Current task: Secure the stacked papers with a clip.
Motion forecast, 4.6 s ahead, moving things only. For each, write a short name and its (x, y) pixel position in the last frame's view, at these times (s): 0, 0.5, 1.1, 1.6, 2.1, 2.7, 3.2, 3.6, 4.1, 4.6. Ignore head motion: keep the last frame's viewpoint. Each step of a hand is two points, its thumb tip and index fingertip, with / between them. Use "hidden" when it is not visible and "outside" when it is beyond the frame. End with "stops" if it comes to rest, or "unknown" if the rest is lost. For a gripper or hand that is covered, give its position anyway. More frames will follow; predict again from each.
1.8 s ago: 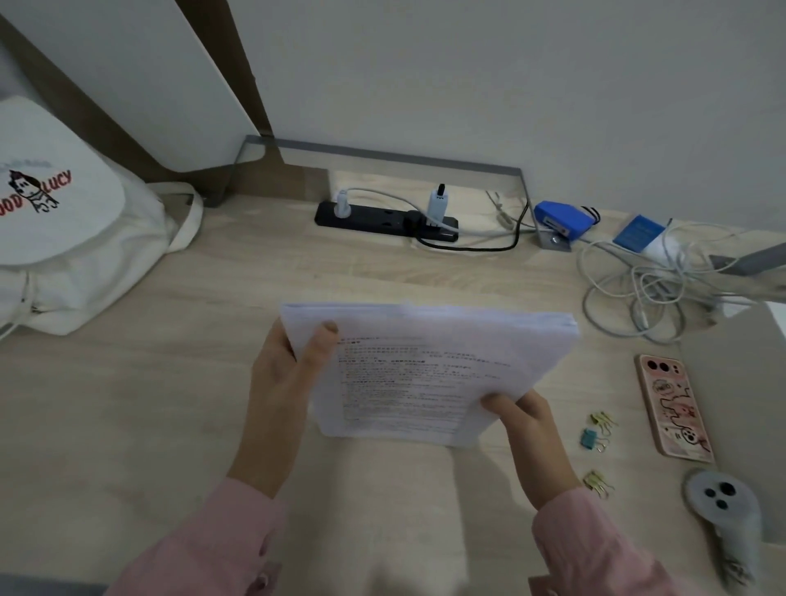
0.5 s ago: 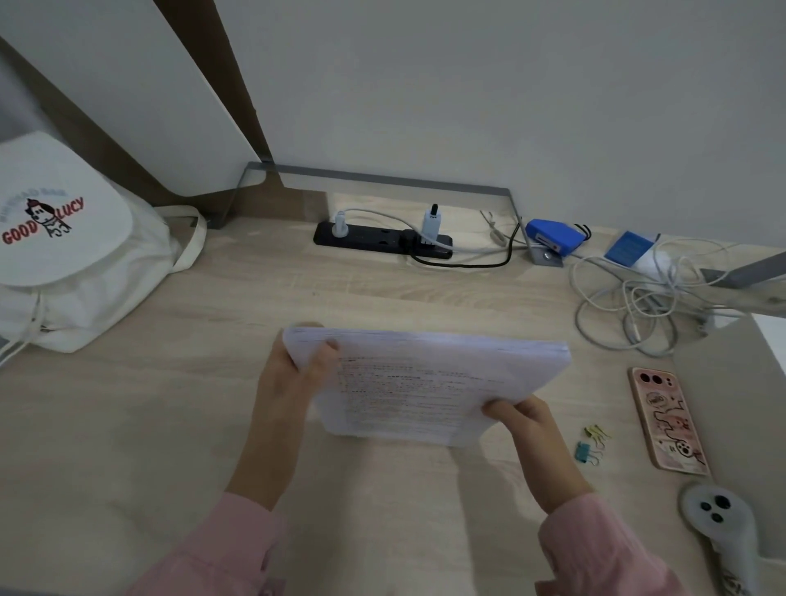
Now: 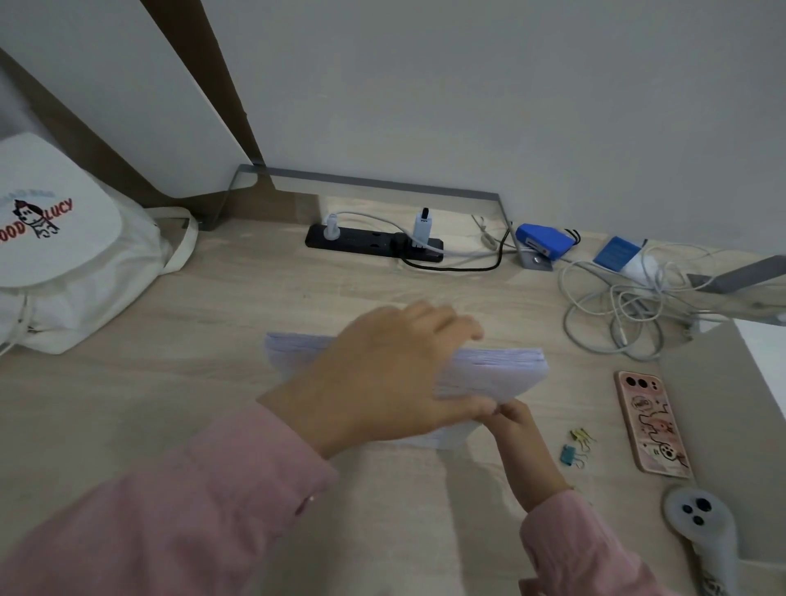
stack of printed papers: (452, 385) (376, 363) (387, 415) (398, 439) (368, 384) (389, 374) (402, 391) (405, 375) (394, 441) (376, 430)
yellow binder clip: (578, 436) (578, 436) (578, 436) (578, 436) (578, 436) (578, 436) (578, 436) (578, 436) (578, 436) (553, 404)
left hand: (501, 381)/(489, 319) (319, 286)/(321, 290) (282, 411)/(289, 388) (293, 375)/(298, 371) (271, 366)/(283, 355) (287, 360)/(296, 346) (304, 385)/(314, 379) (331, 360)/(341, 349) (354, 388)/(360, 385) (335, 375)/(332, 378)
right hand: (459, 406)/(449, 394) (522, 422)/(497, 402) (496, 421)/(474, 395) (486, 383)/(469, 380) (448, 418)/(442, 393) (458, 389)/(452, 382) (456, 411)/(457, 399) (464, 403)/(451, 389) (542, 464)/(574, 435) (521, 425)/(542, 402)

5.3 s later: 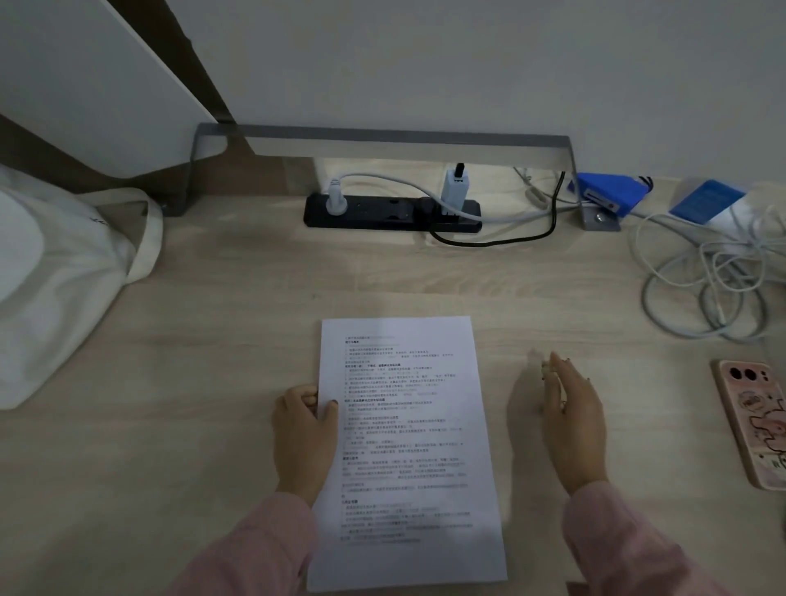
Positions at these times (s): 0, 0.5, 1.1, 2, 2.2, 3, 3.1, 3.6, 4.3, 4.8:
stack of printed papers: (403, 440) (420, 440) stops
yellow binder clip: (547, 370) (366, 404) (352, 389) (457, 338) (457, 338) (460, 335) (450, 325) (349, 366) (371, 335) (370, 314)
left hand: (335, 399)/(322, 397) (358, 382)/(373, 397) (352, 375)/(356, 380) (341, 370)/(327, 332) (339, 374)/(327, 333) (339, 366)/(330, 328) (332, 351)/(325, 314) (344, 348)/(339, 311) (342, 333)/(355, 305) (344, 328)/(338, 306)
right hand: (550, 379)/(548, 358) (378, 402)/(357, 381) (362, 372)/(356, 388) (467, 336)/(459, 341) (468, 336)/(460, 341) (471, 332)/(466, 339) (461, 324)/(454, 337) (352, 354)/(367, 379) (375, 329)/(382, 344) (372, 315)/(384, 326)

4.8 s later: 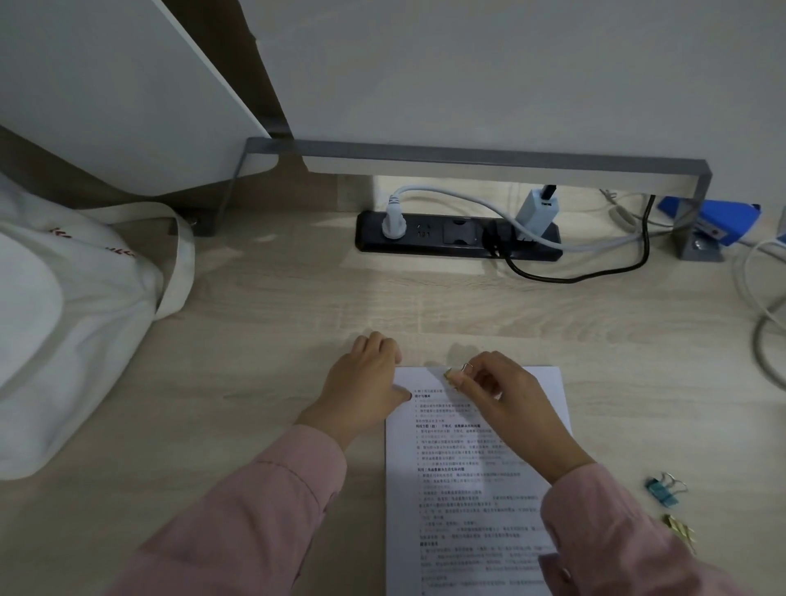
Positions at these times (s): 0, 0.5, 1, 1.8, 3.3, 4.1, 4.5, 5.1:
stack of printed papers: (481, 489) (481, 489) (488, 492) (488, 487) (456, 492) (456, 492) (454, 481) (457, 481)
yellow binder clip: (451, 375) (427, 361) (403, 357) (397, 361) (395, 400) stops
teal binder clip: (661, 493) (661, 493) hidden hidden (579, 444) (469, 402) (465, 366) (455, 368)
left hand: (410, 382)/(401, 352) (410, 385)/(405, 358) (399, 377)/(396, 373) (390, 370)/(390, 374) (363, 405)/(354, 398) (463, 391)/(478, 396) (443, 370)/(434, 347) (440, 370)/(440, 368)
right hand: (450, 374)/(464, 386) (430, 365)/(435, 368) (411, 357)/(410, 364) (396, 356)/(403, 369) (592, 438)/(585, 437) (478, 383)/(489, 422) (466, 368)/(491, 378) (454, 352)/(472, 364)

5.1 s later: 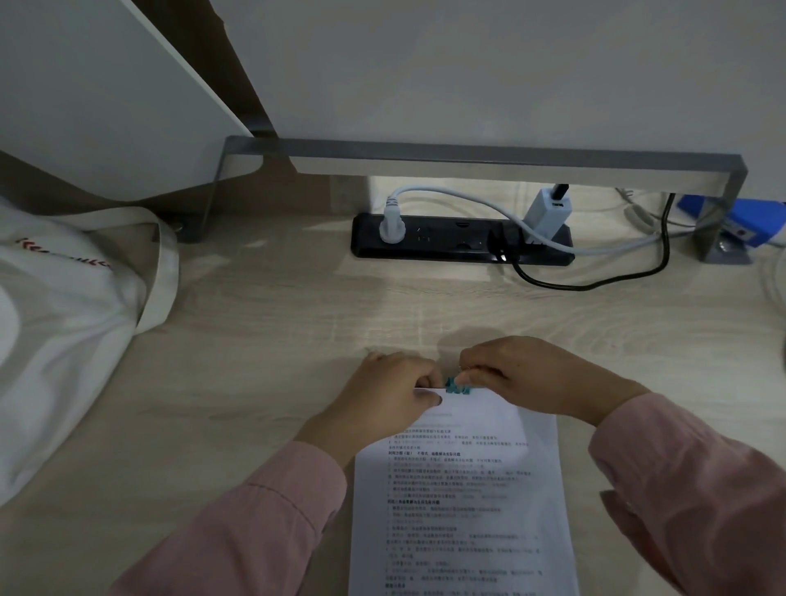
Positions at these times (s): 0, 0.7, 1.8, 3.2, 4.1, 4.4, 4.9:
stack of printed papers: (461, 507) (459, 513) (462, 565) (460, 575) (447, 576) stops
yellow binder clip: hidden hidden (655, 535) (517, 449) (515, 446) (521, 456) (527, 455)
left hand: (441, 388)/(441, 385) (440, 391)/(441, 377) (495, 425)/(509, 439) (517, 447)/(519, 445) (497, 444)/(496, 439) (497, 447)/(504, 442) (495, 449)/(503, 445)
right hand: (456, 369)/(476, 382) (474, 356)/(494, 377) (648, 538)/(650, 529) (518, 460)/(543, 471) (499, 431)/(529, 427) (497, 443)/(542, 435) (507, 441)/(551, 435)

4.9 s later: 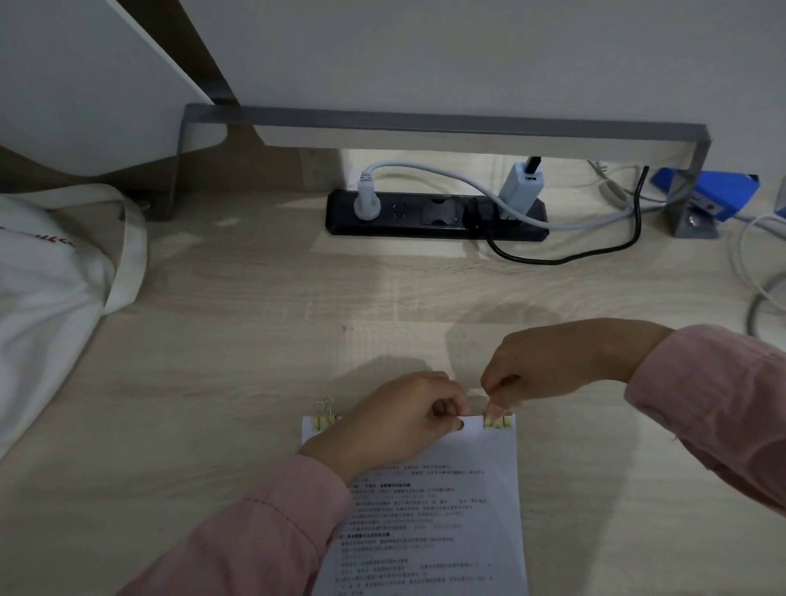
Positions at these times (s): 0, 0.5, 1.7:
stack of printed papers: (416, 539) (407, 532) (220, 371)
yellow binder clip: (324, 421) (324, 421) (117, 247)
yellow binder clip: (496, 420) (480, 405) (291, 243)
left hand: (466, 416)/(474, 412) (448, 403)/(453, 402) (220, 421)/(190, 380)
right hand: (478, 407)/(519, 400) (474, 404)/(474, 390) (277, 375)/(316, 315)

